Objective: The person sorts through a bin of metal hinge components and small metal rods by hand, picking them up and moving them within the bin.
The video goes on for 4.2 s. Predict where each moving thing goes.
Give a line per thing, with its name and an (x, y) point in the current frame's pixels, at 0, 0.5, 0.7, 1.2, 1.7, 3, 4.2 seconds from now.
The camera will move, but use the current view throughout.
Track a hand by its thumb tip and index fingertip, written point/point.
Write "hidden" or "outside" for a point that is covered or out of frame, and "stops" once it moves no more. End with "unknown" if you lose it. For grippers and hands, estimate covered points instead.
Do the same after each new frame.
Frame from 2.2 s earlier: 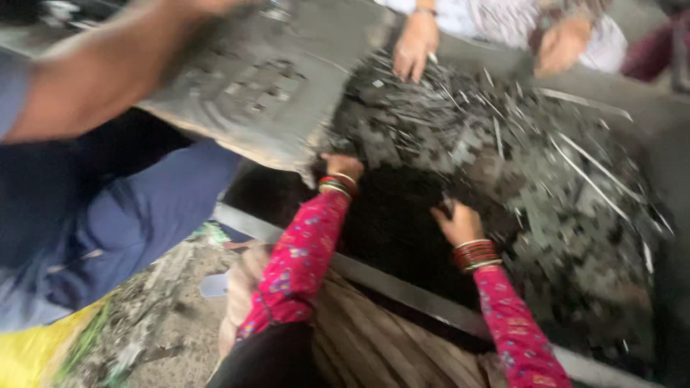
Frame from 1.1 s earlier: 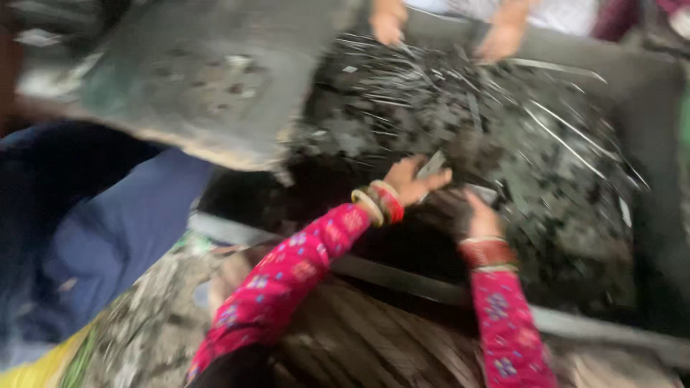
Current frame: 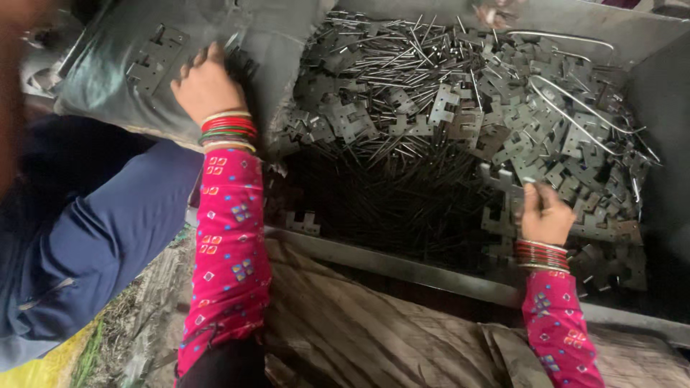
bent wire tongs: (582, 113) (582, 113) (582, 113) (582, 113) (582, 113) (582, 113) (586, 83)
notched steel hinge plate: (229, 63) (191, 71) (191, 71) (191, 71) hidden hidden hidden
notched steel hinge plate: (239, 61) (212, 74) (212, 74) (212, 74) hidden hidden hidden
notched steel hinge plate: (507, 183) (493, 185) (539, 161) hidden hidden hidden hidden
notched steel hinge plate: hidden hidden hidden hidden (379, 127) hidden (184, 69)
notched steel hinge plate: hidden hidden hidden (429, 176) (447, 162) hidden (198, 74)
left hand: (216, 65)/(216, 42) (267, 64)/(260, 60) (361, 130)/(359, 129) (346, 129)/(346, 122) (364, 105)/(365, 106) (221, 59)/(207, 29) (424, 227)/(410, 214)
right hand: (528, 189)/(529, 189) (511, 187)/(517, 177) (564, 193)/(575, 168) (428, 182)/(436, 180) (439, 177)/(440, 171) (400, 234)/(405, 219) (579, 120)/(583, 113)

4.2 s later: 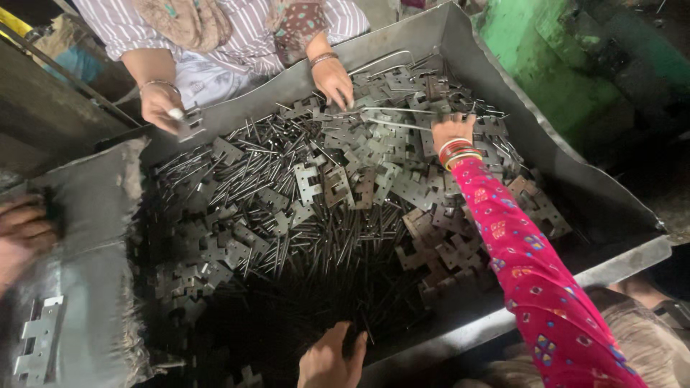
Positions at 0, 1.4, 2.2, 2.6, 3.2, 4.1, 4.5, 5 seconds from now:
bent wire tongs: (415, 117) outside (206, 357) (239, 303) outside (367, 275) (231, 344) (280, 374)
left hand: (358, 335)/(344, 323) (360, 377)/(338, 319) (98, 339)/(98, 331) (147, 335)/(135, 332) (198, 332)/(182, 328) (229, 326)/(212, 317) (272, 344)/(271, 337) (280, 347)/(267, 332)
right hand: (441, 135)/(440, 128) (391, 335)/(363, 293) (267, 302)/(255, 300) (296, 255)/(283, 247) (299, 327)/(290, 322) (435, 256)/(421, 231) (290, 297)/(300, 286) (352, 322)/(326, 302)

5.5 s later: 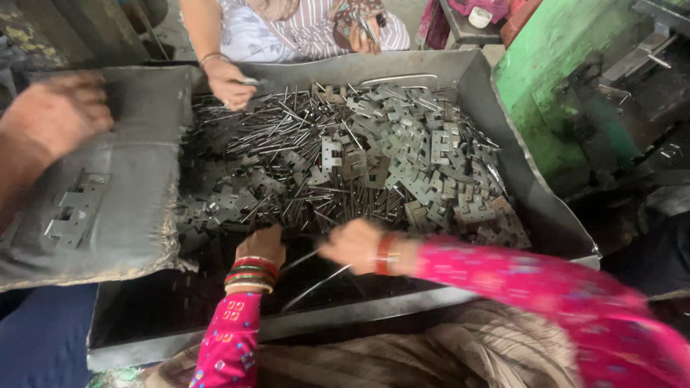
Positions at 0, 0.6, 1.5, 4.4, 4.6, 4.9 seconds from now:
bent wire tongs: (315, 269) (297, 252) (364, 230) hidden hidden hidden
left hand: (281, 242)/(277, 236) (272, 248)/(273, 246) (273, 269)/(267, 253) (597, 229)/(602, 217) (561, 199)/(564, 187) (469, 160)/(470, 146)
right hand: (352, 256)/(332, 246) (294, 237)/(308, 230) (400, 222)/(380, 203) unknown

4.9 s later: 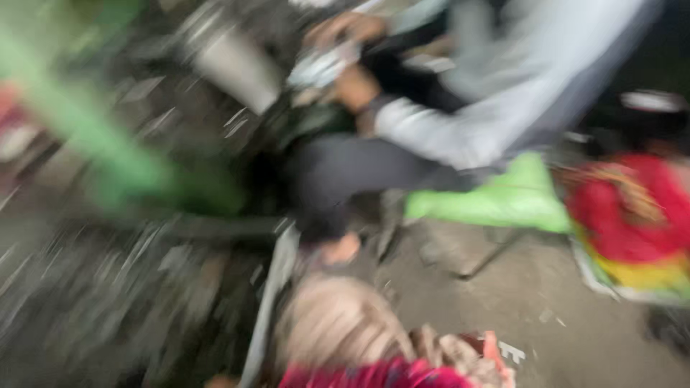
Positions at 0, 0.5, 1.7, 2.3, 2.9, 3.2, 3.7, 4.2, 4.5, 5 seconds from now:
bent wire tongs: hidden (169, 343) hidden hidden outside outside outside outside outside outside
left hand: (199, 288)/(186, 278) outside outside outside outside outside outside outside outside outside
right hand: (257, 345)/(256, 335) (222, 338)/(223, 309) unknown

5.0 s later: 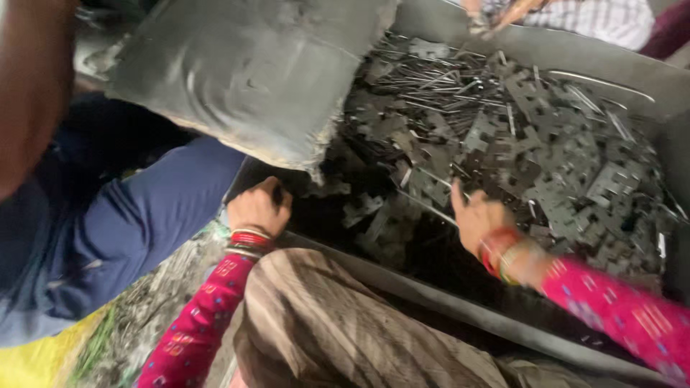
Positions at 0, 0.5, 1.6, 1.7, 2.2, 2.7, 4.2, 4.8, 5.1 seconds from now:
bent wire tongs: (440, 198) hidden (516, 223) (538, 220) (507, 208) outside outside (597, 331) (597, 331)
left hand: (289, 196)/(279, 195) (292, 191)/(283, 191) (317, 192)/(305, 184) (346, 202)/(338, 190) (481, 210)/(491, 211) (634, 268)/(663, 264) (552, 275)/(550, 265) (410, 197)/(405, 183) (407, 201)/(401, 190)
right hand: (468, 214)/(457, 179) (358, 190)/(356, 176) (498, 256)/(501, 235) (506, 245)/(495, 243) (562, 269)/(569, 286) (560, 285)/(564, 285) (630, 295)/(628, 303) (539, 251)/(549, 249) (478, 223)/(494, 211)

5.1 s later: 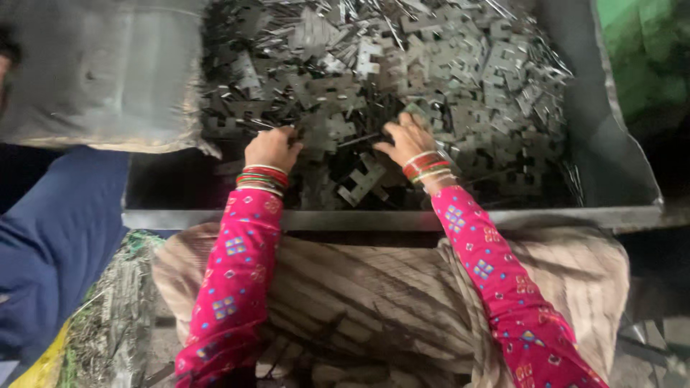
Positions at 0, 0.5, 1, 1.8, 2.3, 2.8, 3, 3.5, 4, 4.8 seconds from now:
notched steel hinge plate: hidden hidden hidden (366, 154) (104, 68) (85, 75) stops
rust-edged hinge plate: hidden hidden (366, 130) (378, 140) (117, 70) (110, 75) stops
notched steel hinge plate: hidden hidden hidden hidden (355, 194) (387, 150) (415, 152) hidden hidden hidden
shiny notched hinge plate: hidden hidden hidden hidden hidden hidden hidden (345, 118) (341, 115) (72, 66)
notched steel hinge plate: hidden hidden hidden hidden hidden hidden hidden (336, 175) (424, 152) (85, 68)
left hand: (302, 145)/(294, 136) (313, 144)/(312, 126) (317, 129)/(310, 127) (374, 160)/(362, 140) (123, 76)/(104, 51) (318, 127)/(308, 125) (317, 134)/(315, 125) (342, 102)/(338, 106) (340, 100)/(343, 96) (66, 64)/(58, 53)
right hand: (378, 145)/(390, 128) (484, 127)/(492, 112) (371, 136)/(374, 131) (392, 123)/(371, 130) (358, 210)/(350, 189) (378, 159)/(375, 142) (410, 136)/(401, 128) (353, 184)/(348, 174) (434, 125)/(422, 128) (390, 196)/(378, 169)

